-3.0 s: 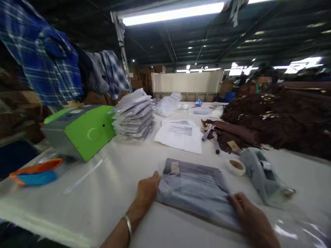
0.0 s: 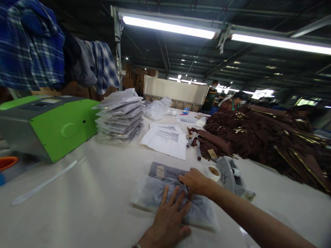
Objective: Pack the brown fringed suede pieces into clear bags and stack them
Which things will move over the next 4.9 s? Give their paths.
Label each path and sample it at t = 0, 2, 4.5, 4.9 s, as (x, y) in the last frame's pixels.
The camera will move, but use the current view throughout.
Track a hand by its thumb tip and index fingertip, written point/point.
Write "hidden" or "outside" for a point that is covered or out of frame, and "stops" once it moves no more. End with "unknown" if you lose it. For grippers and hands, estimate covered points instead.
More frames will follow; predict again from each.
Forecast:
left hand: (188, 231)/(192, 203) (188, 216)/(190, 205) unknown

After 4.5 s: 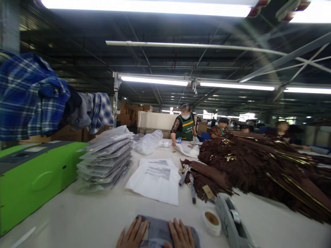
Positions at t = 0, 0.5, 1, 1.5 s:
clear bag packed with a dark suede piece: (161, 236) (161, 236) (161, 236) outside

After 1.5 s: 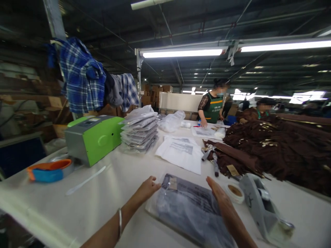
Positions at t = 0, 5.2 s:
clear bag packed with a dark suede piece: (189, 209) (141, 115)
left hand: (160, 183)/(156, 179) (118, 135)/(116, 133)

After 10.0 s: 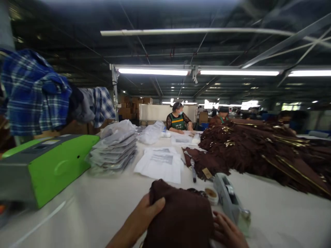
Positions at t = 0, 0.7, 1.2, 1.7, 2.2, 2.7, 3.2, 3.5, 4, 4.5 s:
brown fringed suede pouch: (178, 217) (166, 244) (165, 244) (165, 244) (162, 201) (163, 197) (158, 204) (156, 230) (157, 224) (154, 242)
left hand: (166, 203)/(166, 199) (128, 210)/(124, 203) outside/(156, 239) outside (144, 237)/(151, 228) outside/(160, 243) (127, 218)/(126, 219) (117, 232)/(121, 216) (143, 243)/(150, 225) (126, 223)/(129, 221)
right hand: (219, 216)/(213, 216) (194, 219)/(198, 212) outside/(155, 237) outside (163, 208)/(166, 198) (158, 180)/(157, 178) (182, 207)/(183, 201) (227, 244)/(228, 242) outside/(148, 236) (183, 241)/(177, 233)

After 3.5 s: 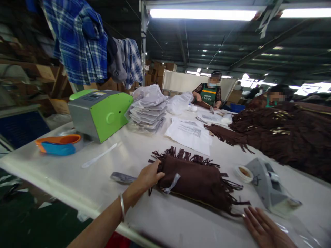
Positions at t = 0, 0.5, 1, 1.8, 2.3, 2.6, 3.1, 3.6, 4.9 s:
brown fringed suede pouch: (192, 182) (193, 179) (203, 193) (200, 150) (200, 188) (204, 190) stops
left hand: (161, 173)/(162, 164) (181, 186)/(186, 177) (181, 173)/(181, 172) (174, 141)/(179, 139) (166, 192)/(170, 188) (161, 194)/(162, 195) (160, 169)/(164, 162) (149, 171)/(153, 162) (123, 192)/(128, 179)
right hand: (261, 212)/(260, 211) (192, 206)/(187, 184) (242, 205)/(230, 195) (236, 154)/(231, 155) (241, 218)/(227, 204) (195, 187)/(191, 169) (181, 193)/(177, 178) (169, 214)/(172, 220) (174, 183)/(172, 182)

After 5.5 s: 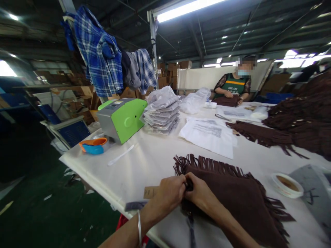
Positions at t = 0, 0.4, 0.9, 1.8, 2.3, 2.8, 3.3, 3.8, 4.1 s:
left hand: (184, 186)/(185, 188) (181, 185)/(180, 180) (189, 176)/(183, 169) (203, 189)/(217, 186) (195, 185)/(201, 178) (235, 208)/(244, 209) (185, 178)/(187, 178) (218, 208)/(226, 214) (185, 176)/(188, 174)
right hand: (189, 191)/(186, 187) (198, 193)/(196, 195) (200, 196)/(201, 201) (230, 199)/(230, 202) (211, 176)/(206, 175) (227, 170)/(222, 170) (209, 179)/(202, 176) (208, 177)/(206, 181) (217, 182)/(214, 184)

